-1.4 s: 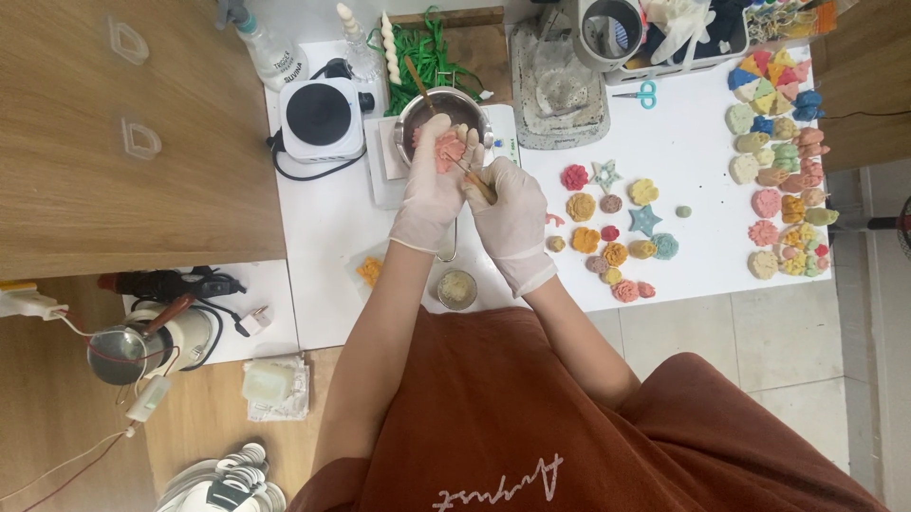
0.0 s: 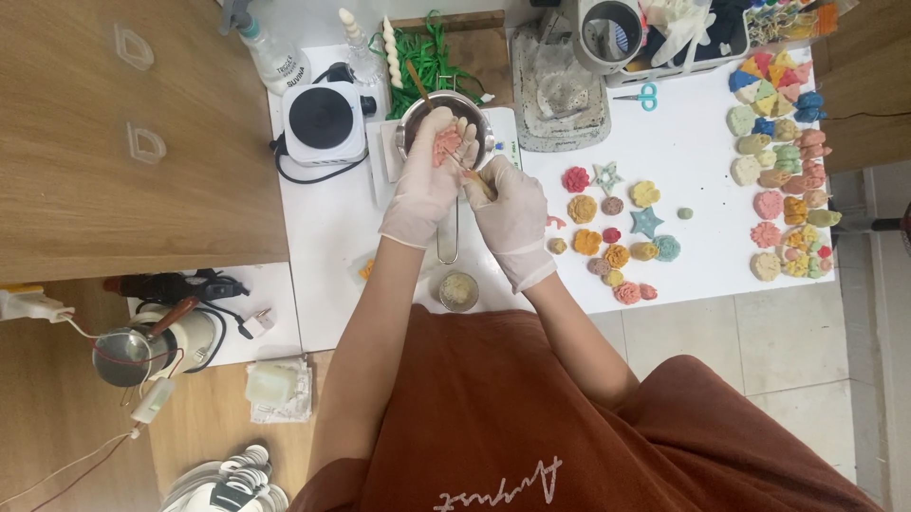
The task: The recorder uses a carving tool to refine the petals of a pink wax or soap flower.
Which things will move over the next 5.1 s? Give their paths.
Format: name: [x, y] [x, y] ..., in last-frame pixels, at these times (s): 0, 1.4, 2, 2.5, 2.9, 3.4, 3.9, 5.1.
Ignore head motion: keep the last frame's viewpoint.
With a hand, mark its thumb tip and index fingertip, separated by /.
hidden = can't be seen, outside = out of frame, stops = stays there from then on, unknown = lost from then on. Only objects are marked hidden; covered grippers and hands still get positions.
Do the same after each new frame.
pink wax flower: [446, 145] [441, 140] [448, 137] [431, 128] [408, 131] [402, 132] [399, 130] [367, 122]
wooden-handled carving awl: [471, 174] [482, 176] [502, 172] [473, 173] [464, 179] [460, 172] [466, 166] [521, 174]
left hand: [443, 114]/[451, 120] [424, 106]/[461, 116] [446, 103]/[459, 121] [417, 88]/[434, 105] [384, 93]/[435, 96] [375, 91]/[418, 103] [370, 94]/[424, 99] [332, 90]/[383, 93]
right hand: [465, 177]/[487, 187] [470, 177]/[492, 186] [492, 170]/[515, 185] [477, 180]/[485, 185] [460, 187]/[470, 184] [457, 180]/[469, 175] [464, 170]/[473, 171] [524, 179]/[521, 189]

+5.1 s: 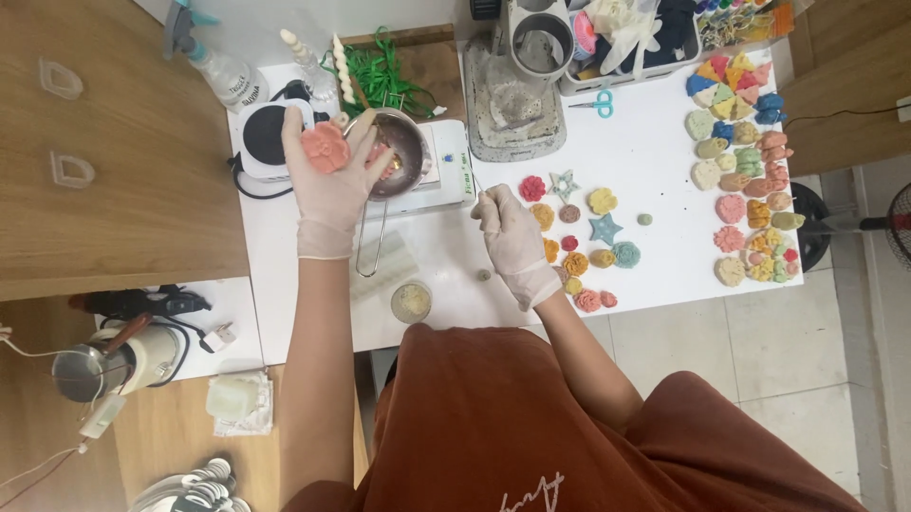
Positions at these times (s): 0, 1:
wooden-handled carving awl: [480, 191] [493, 177]
left hand: [287, 119]/[339, 118] [272, 132]/[342, 122]
right hand: [481, 195]/[482, 205] [492, 187]/[493, 188]

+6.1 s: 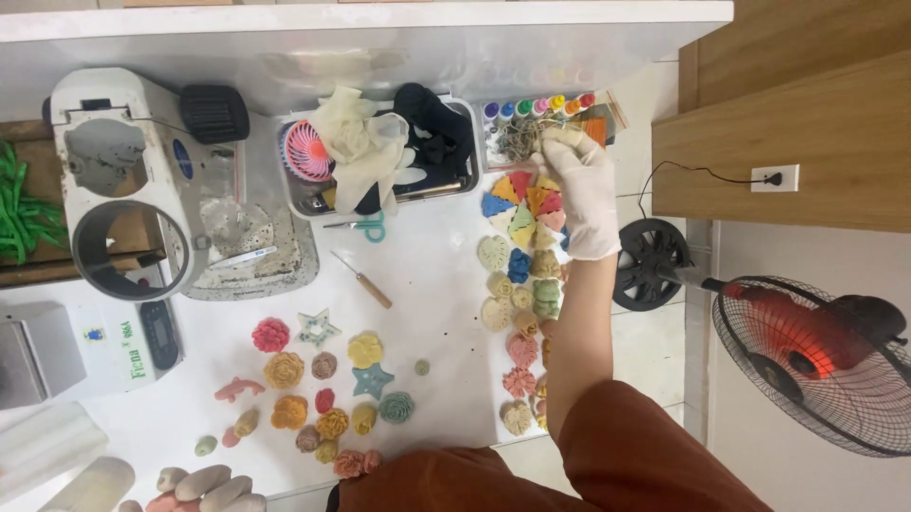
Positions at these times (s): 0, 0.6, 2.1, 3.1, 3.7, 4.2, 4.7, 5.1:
pink wax flower: [171, 505] outside outside outside outside outside outside outside
small thin candle wick: hidden [325, 430] outside outside outside outside outside outside
left hand: outside/[160, 494] outside/[230, 492] outside outside outside outside outside outside
right hand: [552, 145]/[548, 134] [331, 435]/[335, 437] outside outside outside outside outside outside

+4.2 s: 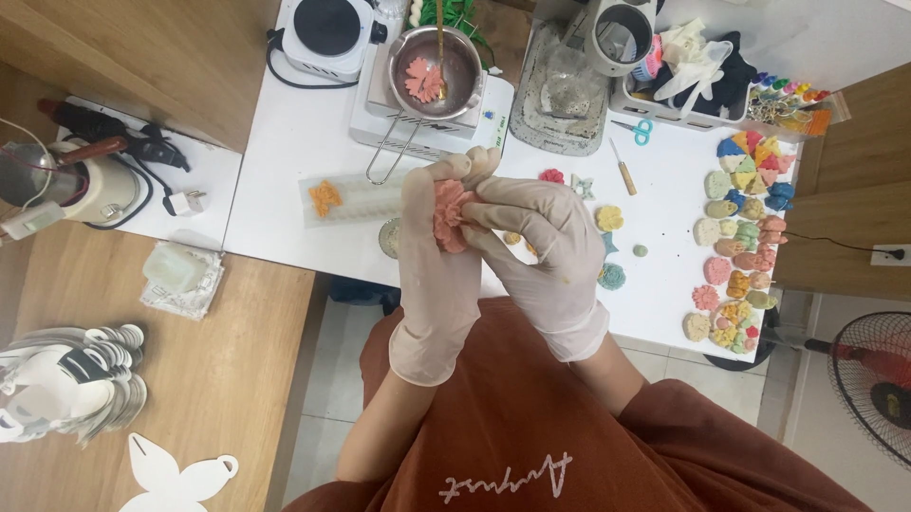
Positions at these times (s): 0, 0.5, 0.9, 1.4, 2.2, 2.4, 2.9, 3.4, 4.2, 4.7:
pink wax flower: [453, 215] [447, 210] [451, 211] [449, 239] [475, 234] [467, 220] [433, 119] [431, 100] [435, 102] [438, 103]
wooden-handled carving awl: [623, 166] [623, 166] [623, 166] [623, 166] [623, 166] [632, 165] [646, 163] [521, 137] [486, 130] [488, 126]
small thin candle wick: [461, 212] [461, 213] [468, 217] [500, 189] [508, 177] hidden hidden hidden hidden hidden
left hand: [413, 180]/[461, 165] [405, 169]/[451, 173] [409, 168]/[451, 184] [418, 187]/[468, 211] [446, 195]/[490, 189] [443, 182]/[481, 166] [409, 79]/[445, 75] [419, 48]/[455, 63] [415, 47]/[464, 67] [414, 50]/[466, 75]
right hand: [464, 229]/[477, 208] [473, 227]/[485, 212] [478, 227]/[492, 214] [509, 202]/[517, 181] [513, 206]/[514, 180] [613, 134]/[618, 112] [645, 166]/[654, 167] [522, 143]/[515, 129] [475, 133]/[472, 118] [483, 133]/[479, 115]

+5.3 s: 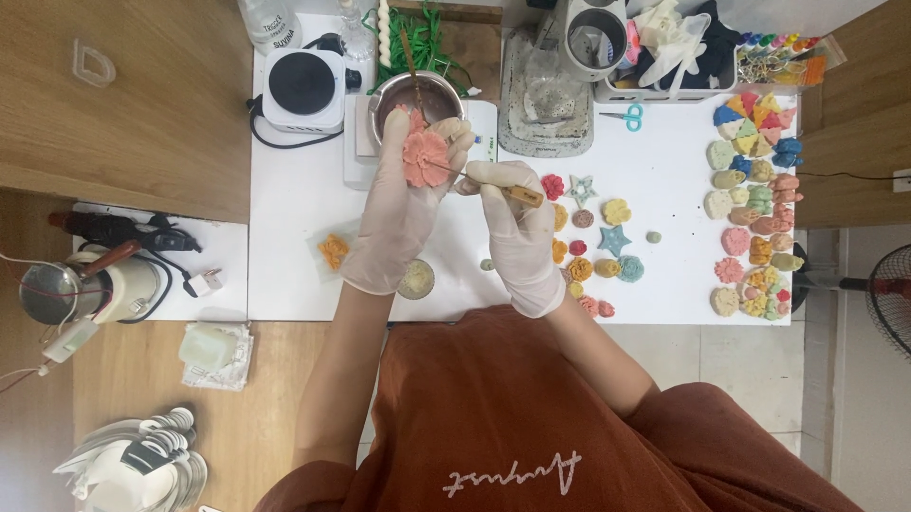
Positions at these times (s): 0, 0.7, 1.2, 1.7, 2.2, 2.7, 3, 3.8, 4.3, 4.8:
pink wax flower: [426, 158] [427, 154] [426, 152] [440, 158] [440, 148] [443, 147] [444, 147] [444, 141] stops
wooden-handled carving awl: [488, 183] [492, 183] [490, 184] [499, 199] [514, 199] [506, 192] [506, 191] stops
left hand: [393, 117]/[438, 112] [396, 114]/[439, 111] [396, 114]/[441, 109] [411, 121]/[426, 89] [412, 108]/[427, 95] [416, 107]/[430, 89] [417, 107]/[433, 89] [441, 115]/[443, 96] [413, 102]/[427, 79] [414, 100]/[430, 75]
right hand: [486, 188]/[477, 173] [488, 188]/[481, 171] [488, 188]/[481, 173] [496, 200]/[490, 183] [511, 199]/[506, 182] [501, 195]/[501, 178] [501, 193]/[499, 176] [492, 188]/[499, 169] [495, 191]/[502, 174] [500, 192]/[507, 176]

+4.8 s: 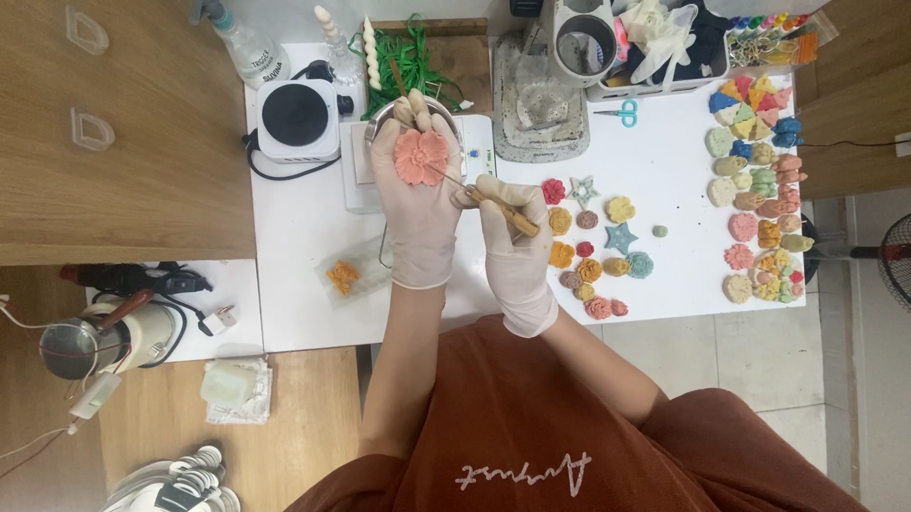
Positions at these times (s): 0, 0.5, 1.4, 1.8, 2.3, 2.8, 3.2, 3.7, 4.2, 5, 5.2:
pink wax flower: [420, 158] [422, 156] [433, 157] [420, 154] [406, 154] [376, 164] [378, 164] [381, 165] [416, 164] [430, 170] [431, 169]
wooden-handled carving awl: [485, 199] [483, 196] [489, 195] [490, 202] [502, 179] [467, 186] [477, 193] [492, 185] [478, 202] [476, 205] [472, 196]
left hand: [389, 129]/[401, 102] [390, 128]/[402, 103] [402, 123]/[417, 103] [388, 123]/[403, 103] [377, 125]/[384, 106] [344, 143]/[351, 124] [347, 141]/[352, 124] [352, 141]/[359, 125] [441, 150]/[414, 121] [411, 138]/[426, 116] [417, 137]/[432, 116]
right hand: [485, 205]/[489, 189] [483, 203]/[487, 185] [485, 202]/[489, 182] [489, 210]/[490, 192] [498, 192]/[504, 170] [466, 196]/[471, 177] [472, 201]/[474, 182] [488, 197]/[488, 172] [473, 209]/[472, 190] [467, 203]/[486, 203] [471, 196]/[491, 204]

